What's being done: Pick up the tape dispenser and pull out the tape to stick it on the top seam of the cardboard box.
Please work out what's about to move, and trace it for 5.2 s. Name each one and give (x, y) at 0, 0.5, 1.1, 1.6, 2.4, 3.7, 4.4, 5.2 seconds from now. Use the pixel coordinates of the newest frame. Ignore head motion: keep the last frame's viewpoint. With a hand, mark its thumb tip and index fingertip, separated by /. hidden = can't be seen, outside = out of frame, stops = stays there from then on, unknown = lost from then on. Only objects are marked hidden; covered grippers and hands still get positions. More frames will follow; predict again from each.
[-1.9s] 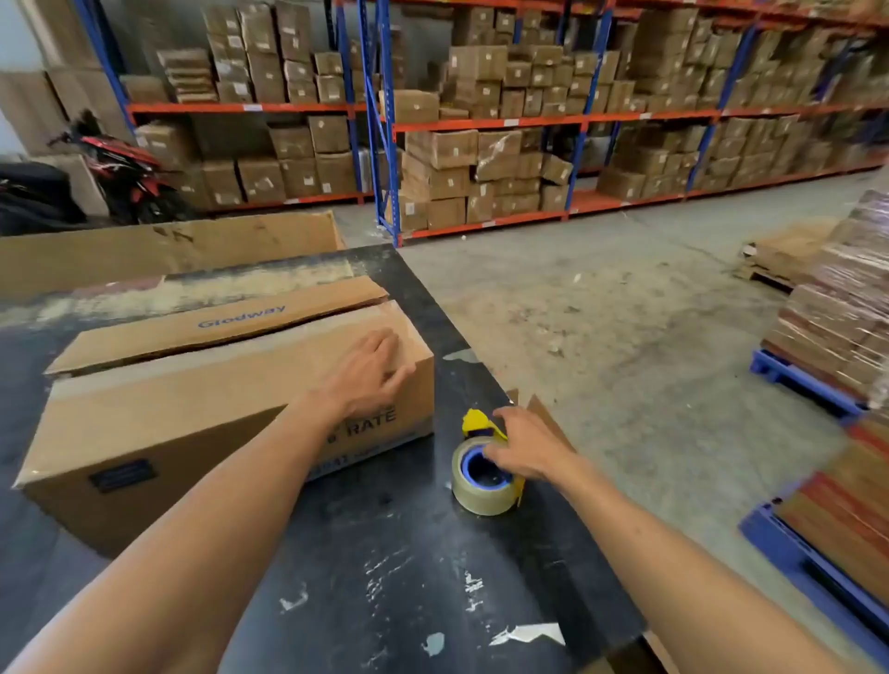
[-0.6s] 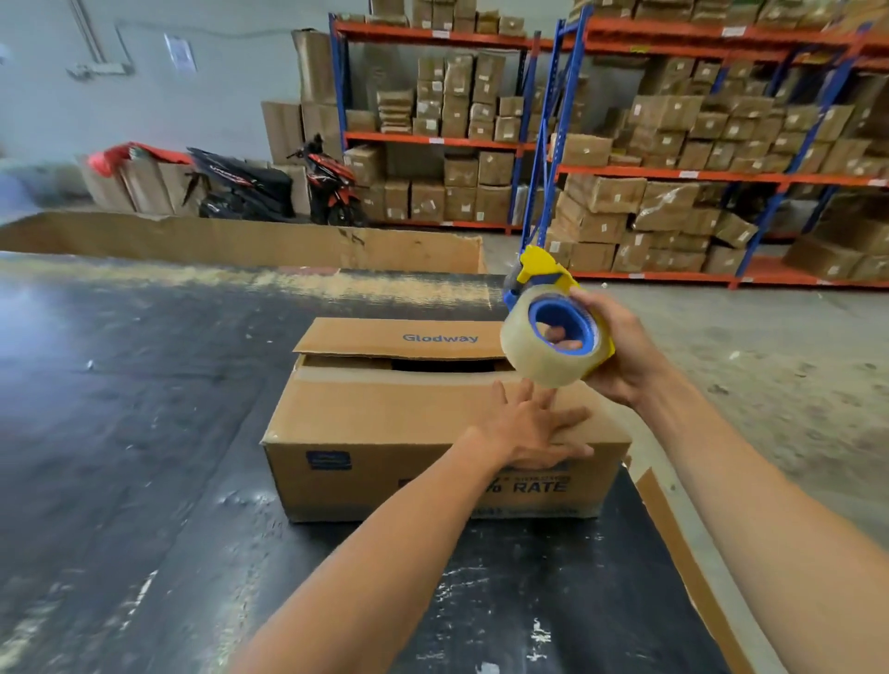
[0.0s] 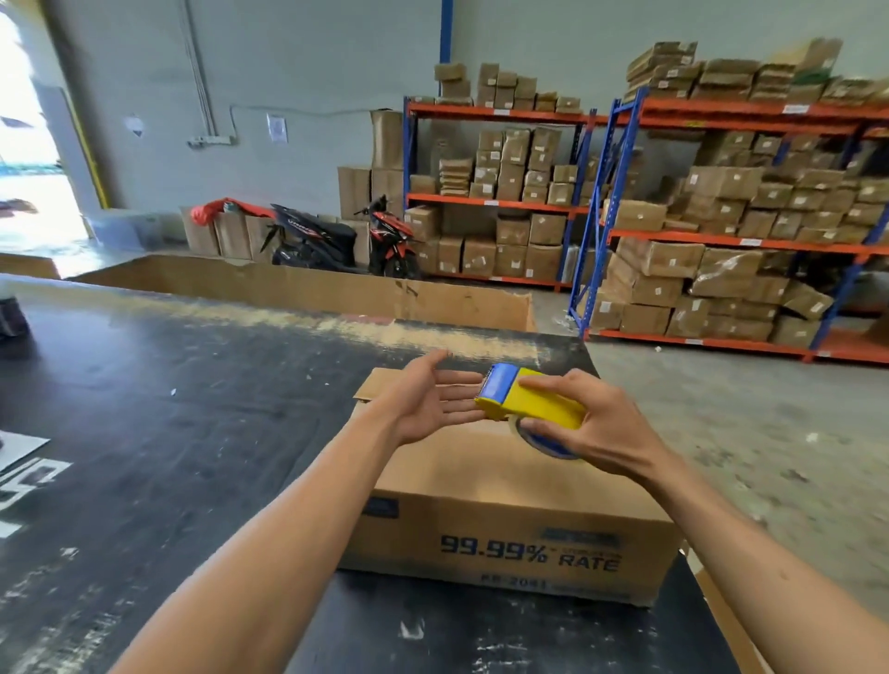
yellow and blue tape dispenser with tape roll: (533, 407) (498, 387) (455, 364) (448, 400) (447, 402) (478, 407) (530, 410) (531, 414)
left hand: (451, 351)/(480, 383) (440, 353)/(447, 359) (341, 366)/(337, 353) (347, 409)/(338, 395) (378, 404)/(371, 379) (450, 449)/(422, 401) (455, 457)/(434, 402) (510, 463)/(485, 407)
right hand: (529, 420)/(526, 370) (493, 408)/(492, 352) (459, 373)/(445, 338) (434, 396)/(417, 379) (432, 398)/(415, 380) (451, 401)/(438, 391) (512, 400)/(495, 393) (505, 408)/(491, 398)

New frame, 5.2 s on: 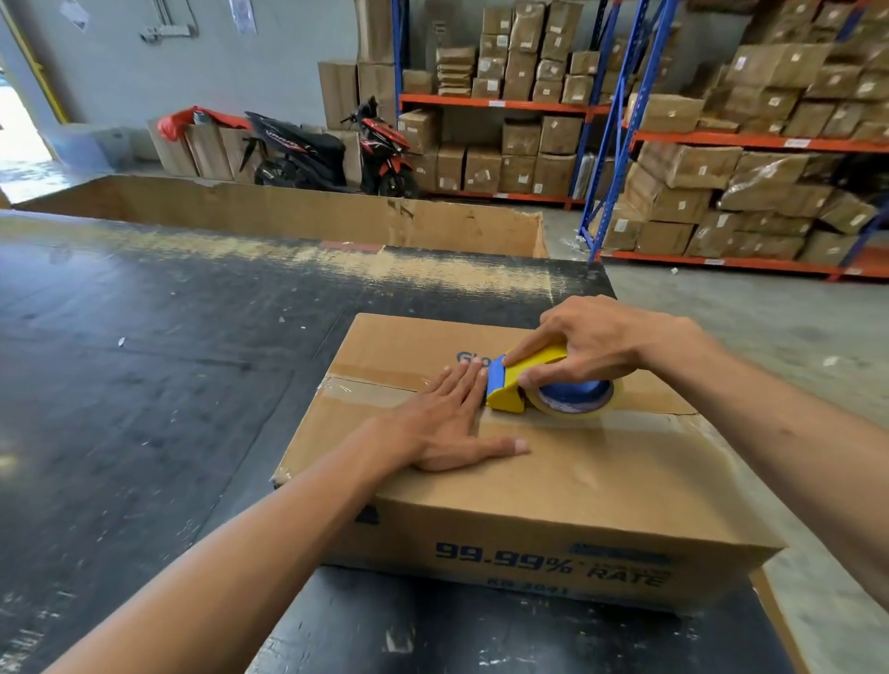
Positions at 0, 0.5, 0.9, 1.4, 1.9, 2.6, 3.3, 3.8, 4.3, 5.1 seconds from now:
yellow and blue tape dispenser with tape roll: (551, 382) (650, 393) (652, 391) (611, 389) (671, 391) (658, 394) (715, 419) (738, 420) (690, 416) (725, 389)
left hand: (522, 445)/(489, 365) (522, 442)/(489, 366) (601, 452)/(550, 362) (576, 454)/(538, 368) (570, 453)/(535, 371) (621, 476)/(577, 374) (580, 470)/(547, 374) (657, 482)/(612, 382) (655, 485)/(614, 381) (621, 401)/(581, 359)
right hand: (517, 375)/(497, 358) (616, 384)/(590, 369) (613, 382)/(586, 365) (568, 378)/(550, 361) (636, 382)/(608, 364) (616, 384)/(593, 364) (683, 408)/(650, 381) (712, 412)/(680, 381) (673, 435)/(645, 398) (699, 399)/(686, 364)

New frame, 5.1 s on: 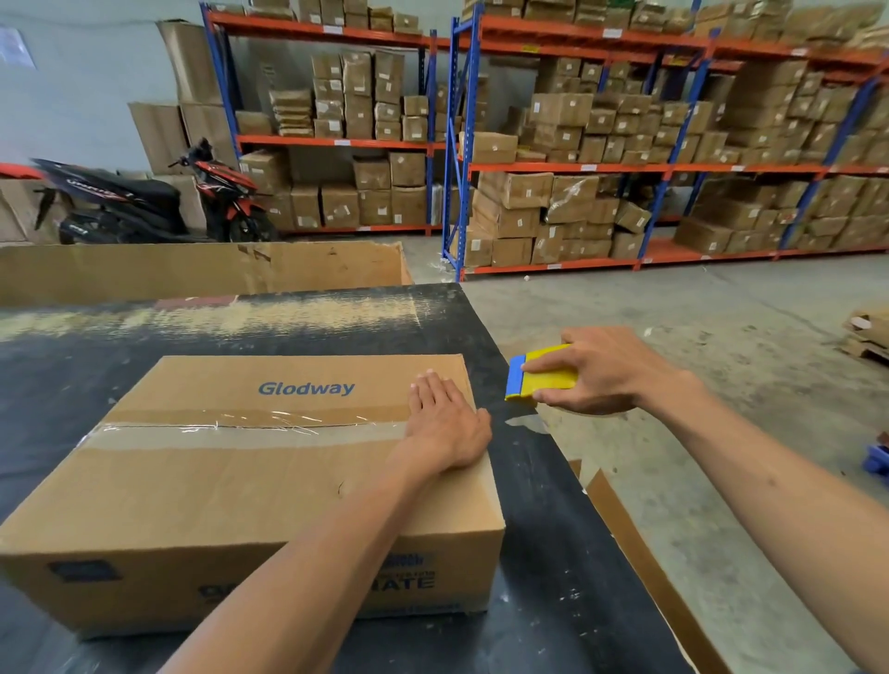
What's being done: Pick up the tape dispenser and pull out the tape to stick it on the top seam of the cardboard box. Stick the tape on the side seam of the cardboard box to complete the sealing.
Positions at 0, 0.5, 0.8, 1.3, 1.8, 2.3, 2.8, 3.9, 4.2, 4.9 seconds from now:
yellow and blue tape dispenser with tape roll: (550, 377) (499, 368) (460, 371) (410, 394) (466, 493) (514, 555) (402, 602) (309, 565) (300, 567) (289, 564)
Glodway cardboard box: (267, 486) (360, 446) (359, 453) (352, 471) stops
left hand: (480, 405)/(442, 375) (454, 488)/(432, 408) (439, 508)/(420, 423) (420, 545)/(419, 448) (423, 541)/(422, 448) (242, 479)/(336, 493) (298, 555)/(308, 514) (187, 547)/(184, 517) (188, 554)/(176, 514) (236, 566)/(245, 499)
right hand: (532, 389)/(520, 362) (477, 363)/(470, 331) (450, 344)/(449, 319) (418, 359)/(415, 340) (465, 453)/(463, 403) (517, 587)/(506, 474) (404, 655)/(386, 544) (297, 626)/(263, 539) (284, 622)/(248, 545) (264, 617)/(238, 535)

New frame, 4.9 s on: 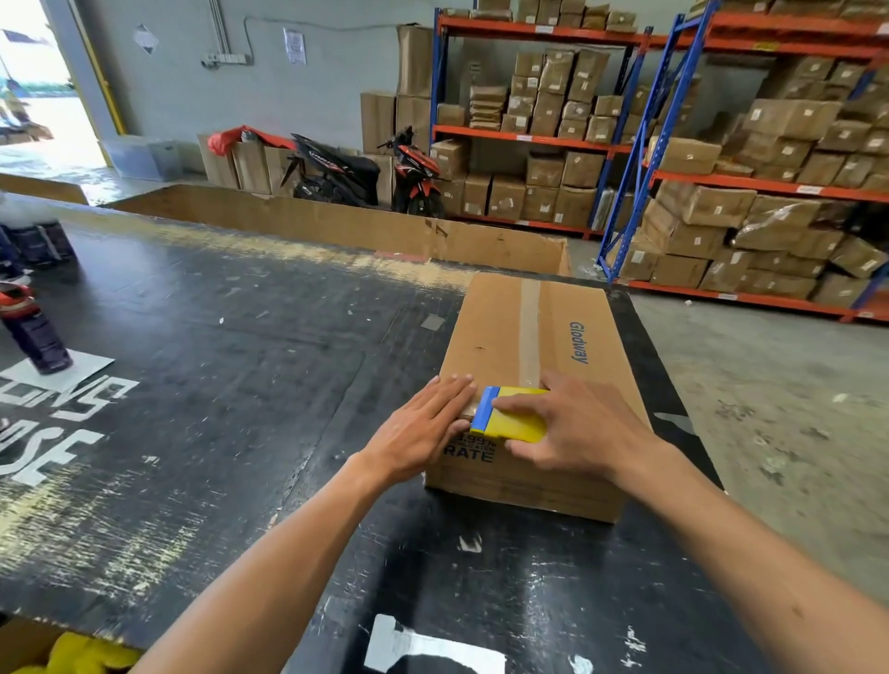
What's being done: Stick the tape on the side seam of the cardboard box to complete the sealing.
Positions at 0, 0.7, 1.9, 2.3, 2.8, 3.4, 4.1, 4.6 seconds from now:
yellow and blue tape dispenser with tape roll: (518, 416) (572, 427) (638, 436) (638, 436) (642, 437) (678, 436) (747, 448) (737, 450)
left hand: (466, 418)/(469, 384) (469, 418)/(473, 380) (512, 430)/(522, 388) (570, 434)/(583, 388) (567, 434)/(575, 394) (595, 438)/(588, 398) (612, 440)/(609, 395) (653, 445)/(643, 401)
right hand: (502, 438)/(487, 391) (569, 452)/(536, 400) (658, 477)/(612, 440) (645, 466)/(602, 428) (653, 476)/(612, 436) (691, 478)/(651, 433) (759, 483)/(718, 428) (749, 482)/(709, 434)

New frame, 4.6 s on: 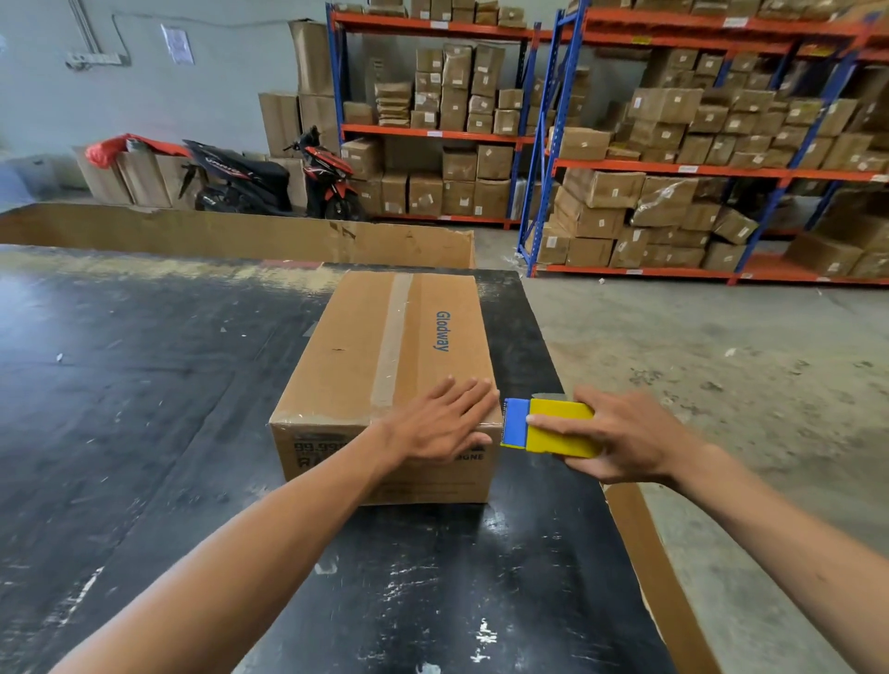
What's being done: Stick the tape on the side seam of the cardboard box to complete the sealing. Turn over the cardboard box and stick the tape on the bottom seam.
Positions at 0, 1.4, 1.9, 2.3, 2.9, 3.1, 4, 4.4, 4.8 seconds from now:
yellow and blue tape dispenser with tape roll: (554, 427) (571, 427) (560, 382) (536, 377) (512, 371) (514, 375) (534, 379) (504, 367) (472, 367)
Glodway cardboard box: (390, 386) (390, 386) (394, 390) (384, 394) (400, 408) (392, 414) (354, 402) (392, 398) (412, 401)
left hand: (490, 432)/(491, 388) (498, 423)/(477, 419) (489, 431)/(451, 368) (385, 441)/(388, 381) (379, 452)/(373, 375) (322, 459)/(345, 374) (471, 438)/(438, 375) (428, 464)/(445, 396) (457, 466)/(441, 400)
right hand: (565, 457)/(531, 415) (585, 477)/(563, 433) (546, 389)/(548, 349) (523, 354)/(540, 325) (512, 346)/(527, 322) (513, 349)/(528, 324) (534, 348)/(549, 330) (504, 338)/(521, 322) (469, 342)/(485, 323)

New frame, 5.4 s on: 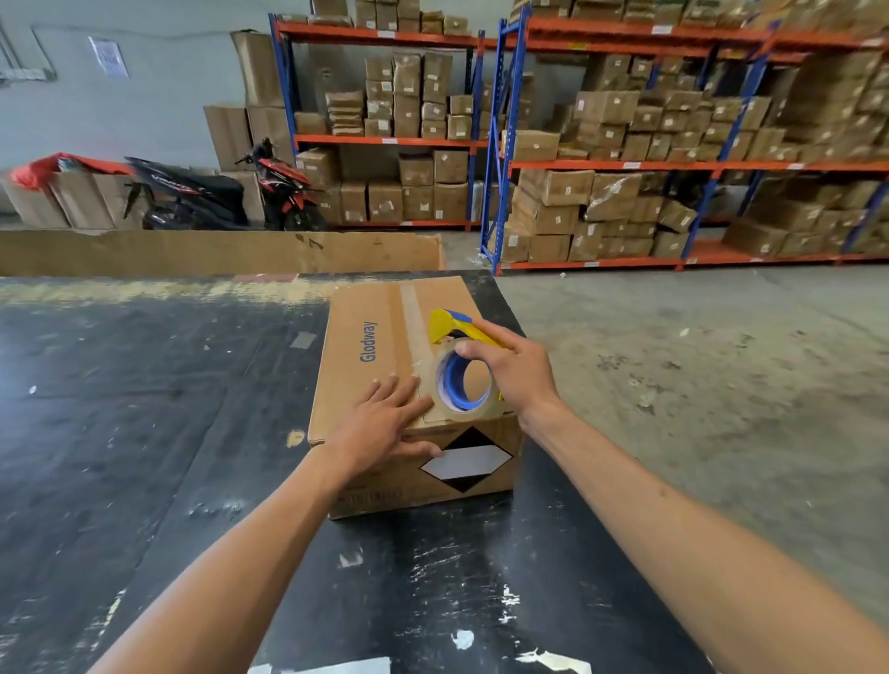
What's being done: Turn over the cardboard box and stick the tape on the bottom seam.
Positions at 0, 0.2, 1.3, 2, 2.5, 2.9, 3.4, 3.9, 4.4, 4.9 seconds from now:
yellow and blue tape dispenser with tape roll: (467, 368) (473, 367) (454, 400) (425, 413) (394, 424) (389, 424) (388, 422) (385, 420) (388, 418) (445, 416)
left hand: (440, 445)/(433, 390) (438, 445)/(435, 388) (373, 348)/(393, 370) (319, 412)/(308, 396) (308, 425)/(294, 408) (310, 429)/(284, 409) (334, 424)/(339, 379) (346, 439)/(356, 386) (351, 437)/(364, 390) (355, 437)/(367, 387)
right hand: (457, 344)/(470, 320) (463, 344)/(477, 322) (452, 431)/(446, 374) (433, 449)/(398, 407) (394, 448)/(357, 414) (382, 444)/(350, 408) (380, 442)/(350, 405) (377, 440)/(348, 403) (380, 440)/(348, 404) (456, 431)/(407, 401)

